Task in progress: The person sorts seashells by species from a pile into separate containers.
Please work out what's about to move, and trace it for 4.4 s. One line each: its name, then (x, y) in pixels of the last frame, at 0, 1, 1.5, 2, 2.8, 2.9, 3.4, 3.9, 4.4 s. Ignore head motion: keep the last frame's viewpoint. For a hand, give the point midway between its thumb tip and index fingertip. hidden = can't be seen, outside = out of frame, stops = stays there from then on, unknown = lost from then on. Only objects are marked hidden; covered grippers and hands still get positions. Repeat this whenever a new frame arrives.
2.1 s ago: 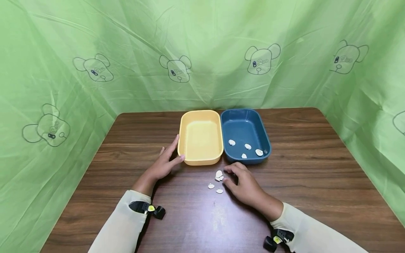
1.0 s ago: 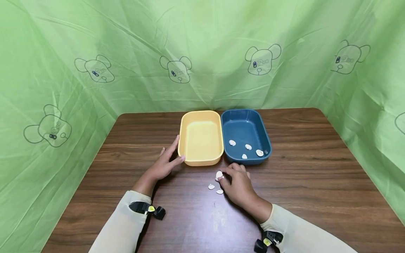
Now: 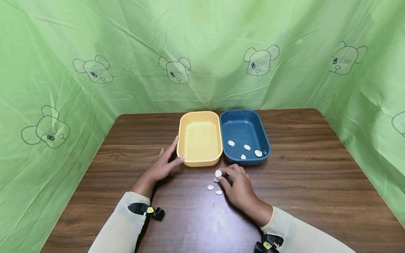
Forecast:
large round white seashell: (218, 174) (217, 172) (228, 159) (241, 148) (242, 144) (242, 145) (245, 155) stops
right hand: (217, 176) (216, 173) (227, 161) (241, 149) (242, 145) (242, 145) (242, 143) (244, 144) (244, 151)

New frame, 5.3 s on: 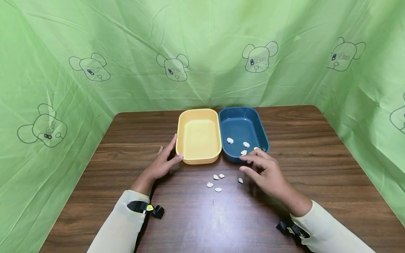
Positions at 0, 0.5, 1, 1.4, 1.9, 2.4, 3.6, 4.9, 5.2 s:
tiny white seashell with brownish side: (240, 180) (240, 180) (240, 180) (240, 180) (240, 180) (240, 180) (239, 179) (237, 169) (235, 168)
right hand: (240, 166) (237, 176) (237, 180) (238, 183) (238, 184) (238, 184) (237, 183) (236, 173) (233, 172)

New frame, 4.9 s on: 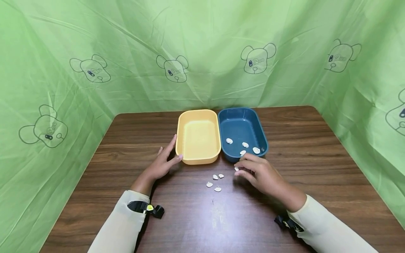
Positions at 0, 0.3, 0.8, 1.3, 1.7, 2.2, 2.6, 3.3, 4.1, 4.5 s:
tiny white seashell with brownish side: (237, 169) (234, 167) (230, 163) (224, 156) (217, 150) (214, 149) stops
right hand: (235, 172) (232, 171) (227, 167) (220, 161) (214, 153) (210, 142) (214, 143) (217, 154) (220, 168) (218, 178)

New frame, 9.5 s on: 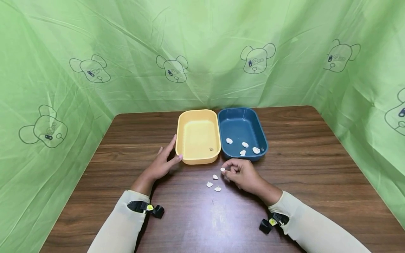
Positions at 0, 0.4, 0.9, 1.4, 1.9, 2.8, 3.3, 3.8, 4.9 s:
small white seashell: (223, 169) (224, 168) (226, 160) (223, 152) (217, 146) (215, 149) stops
right hand: (222, 174) (223, 173) (225, 164) (221, 156) (215, 149) (207, 138) (212, 137) (214, 142) (215, 164)

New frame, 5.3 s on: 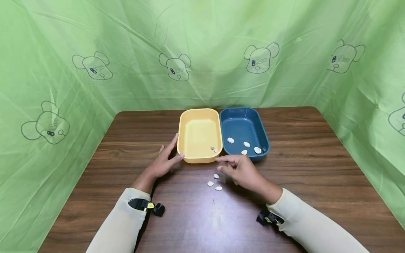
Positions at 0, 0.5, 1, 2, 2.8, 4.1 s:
right hand: (216, 167) (215, 170) (214, 174) (214, 177) (214, 179) (213, 172)

